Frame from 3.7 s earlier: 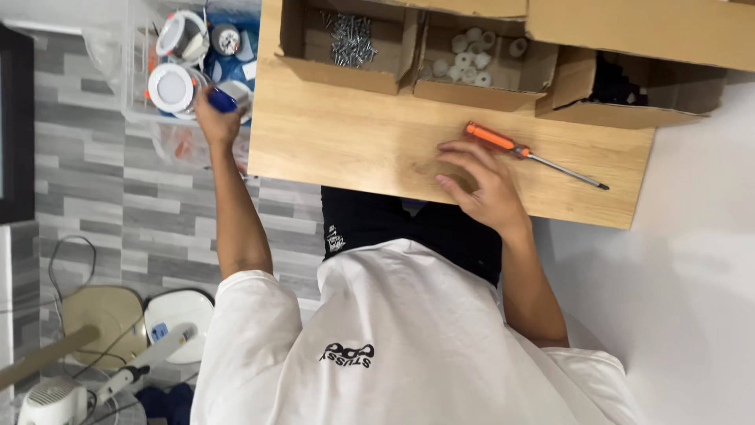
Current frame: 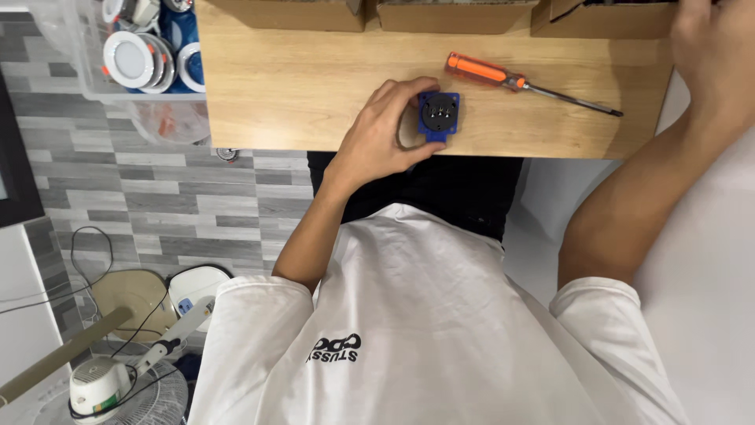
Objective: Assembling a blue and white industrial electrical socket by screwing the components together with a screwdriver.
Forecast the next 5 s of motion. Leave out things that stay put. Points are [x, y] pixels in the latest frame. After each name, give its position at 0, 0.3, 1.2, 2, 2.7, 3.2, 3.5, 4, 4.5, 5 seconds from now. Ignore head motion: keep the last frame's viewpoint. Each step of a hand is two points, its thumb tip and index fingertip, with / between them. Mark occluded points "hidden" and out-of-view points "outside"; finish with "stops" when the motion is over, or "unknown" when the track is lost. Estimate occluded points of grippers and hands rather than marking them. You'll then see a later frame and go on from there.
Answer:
blue socket with black terminal core: [439, 114] [442, 115] [447, 93] [451, 101] [449, 104] [449, 106] [448, 109] [448, 111] [448, 115] [448, 120]
black rubber gasket: hidden hidden [453, 107] [453, 101] [449, 102] [449, 108] [448, 111] [448, 113] [448, 117] [448, 122]
left hand: [441, 147]/[433, 85] [451, 148]/[438, 86] [432, 107]/[438, 108] [436, 109]/[442, 106] [439, 114]/[440, 108] [437, 119]/[440, 117] [433, 118]/[438, 123] [439, 129]/[437, 122] [456, 142]/[440, 94] [453, 142]/[438, 93]

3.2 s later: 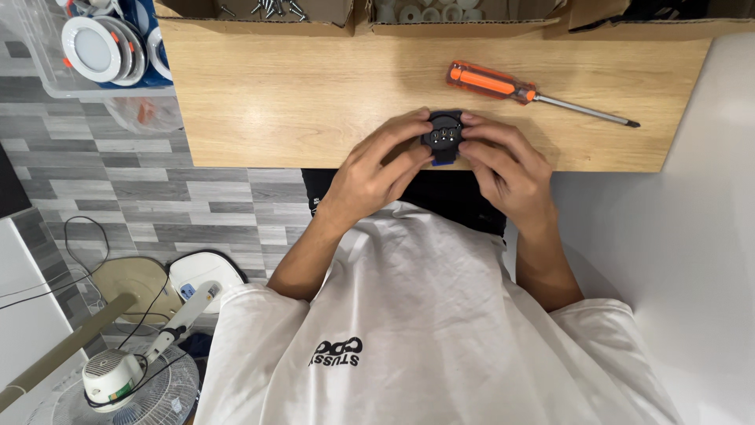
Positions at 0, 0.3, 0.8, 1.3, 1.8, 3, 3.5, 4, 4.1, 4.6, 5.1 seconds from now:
blue socket with black terminal core: [444, 135] [442, 136] [442, 138] [443, 142] [442, 147] [434, 152] [423, 144] [392, 145] [392, 143] [376, 134] [388, 159]
black rubber gasket: [444, 137] [442, 139] [442, 140] [443, 144] [442, 150] [437, 152] [427, 144] [393, 149] [392, 146] [379, 136] [398, 158]
white socket housing: hidden hidden hidden hidden hidden hidden hidden [701, 7] [579, 102] [438, 148] [434, 149]
left hand: [431, 150]/[433, 148] [427, 149]/[432, 152] [433, 161]/[430, 152] [452, 168]/[433, 122] [448, 167]/[431, 122] [446, 171]/[427, 140] [437, 164]/[407, 117] [407, 184]/[379, 122] [404, 183]/[378, 115] [396, 170]/[364, 91] [398, 203]/[380, 119]
right hand: [459, 142]/[453, 141] [464, 144]/[453, 148] [468, 145]/[458, 147] [463, 121]/[457, 113] [458, 121]/[456, 121] unknown

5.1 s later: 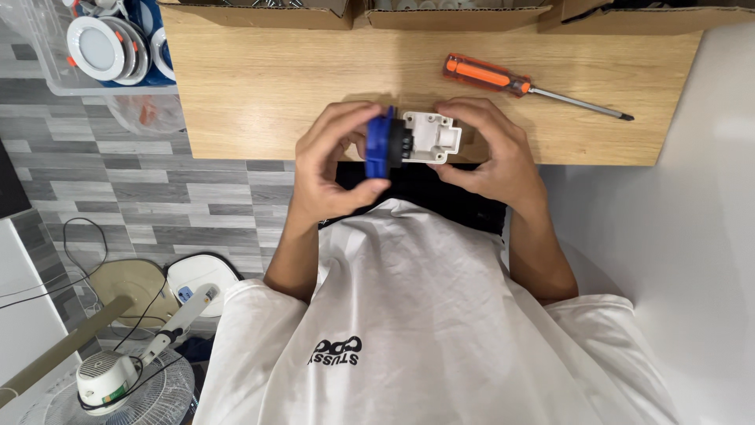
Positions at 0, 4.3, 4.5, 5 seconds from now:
blue socket with black terminal core: [385, 144] [431, 146] stops
white socket housing: [431, 138] [411, 165] [402, 158] [400, 151]
small white cable gland cap: hidden hidden [501, 110] [482, 147]
left hand: [394, 187]/[377, 105] [455, 169]/[443, 120] [453, 176]/[433, 119] [446, 168]/[429, 116]

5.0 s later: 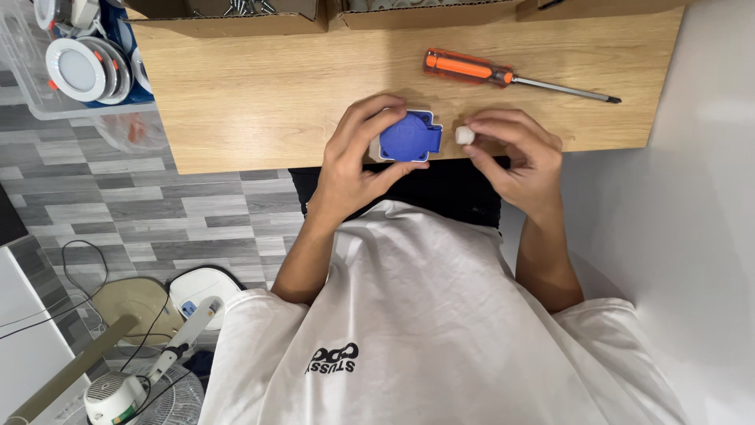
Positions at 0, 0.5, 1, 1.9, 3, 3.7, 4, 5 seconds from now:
blue socket with black terminal core: [409, 138] [414, 150] [417, 162] [405, 159] [401, 133] [407, 135] [407, 134] [406, 128]
white socket housing: [381, 146] [420, 121] [426, 129] [416, 126] [374, 146] [375, 148] [377, 152] [373, 137]
orange-handled screwdriver: [510, 77] [510, 77] [510, 77] [510, 77] [599, 68] outside outside [592, 37]
left hand: [429, 159]/[406, 108] [434, 169]/[409, 122] [436, 175]/[414, 139] [429, 174]/[400, 135] [426, 159]/[393, 111] [428, 158]/[402, 110] [428, 153]/[402, 110] [344, 122]/[323, 83]
right hand: [465, 141]/[472, 122] [450, 146]/[456, 129] [460, 146]/[452, 135] [456, 148]/[449, 148] [656, 96]/[648, 57] outside outside [685, 69]/[647, 31]

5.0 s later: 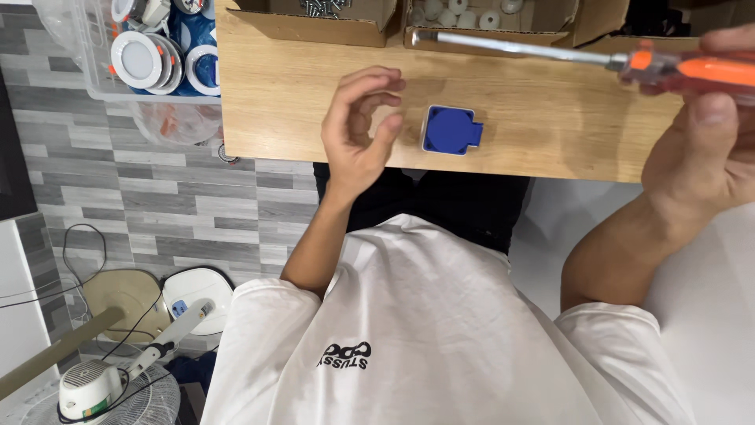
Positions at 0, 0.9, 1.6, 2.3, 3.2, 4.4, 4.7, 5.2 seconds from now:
orange-handled screwdriver: [631, 64] [626, 132] [633, 93] [553, 79] [543, 93] [532, 99] [540, 106] [540, 100]
small metal screw: [415, 39] [440, 123] [487, 119] [496, 111] [496, 114] hidden hidden hidden
left hand: [402, 116]/[390, 80] [438, 129]/[434, 126] [484, 160]/[460, 109] stops
right hand: [712, 91]/[677, 64] [714, 148]/[699, 105] [733, 92]/[697, 50] [565, 69]/[577, 69] [536, 111]/[573, 77] [498, 131]/[583, 55] [574, 96]/[573, 37] [469, 101]/[563, 36]

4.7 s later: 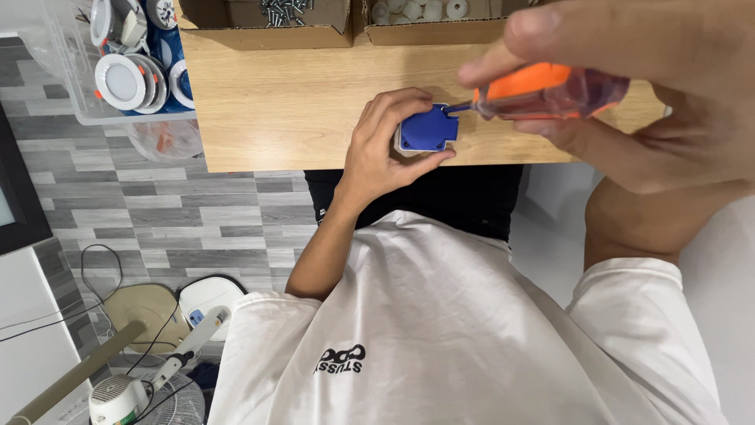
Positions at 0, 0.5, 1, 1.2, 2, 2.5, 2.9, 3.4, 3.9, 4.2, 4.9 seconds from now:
orange-handled screwdriver: [487, 102] [491, 93] [482, 105] [477, 104] [484, 120] [480, 97] [475, 106] [471, 110] [476, 103] [475, 114] [474, 118]
right hand: [523, 87]/[509, 26] [420, 100]/[506, 23] [509, 109]/[470, 54] [494, 121]/[477, 50] [512, 122]/[469, 78] [431, 91]/[477, 43] [483, 126]/[455, 58] [433, 112]/[459, 70] [415, 115]/[463, 45] [506, 113]/[464, 70] [545, 92]/[457, 83]

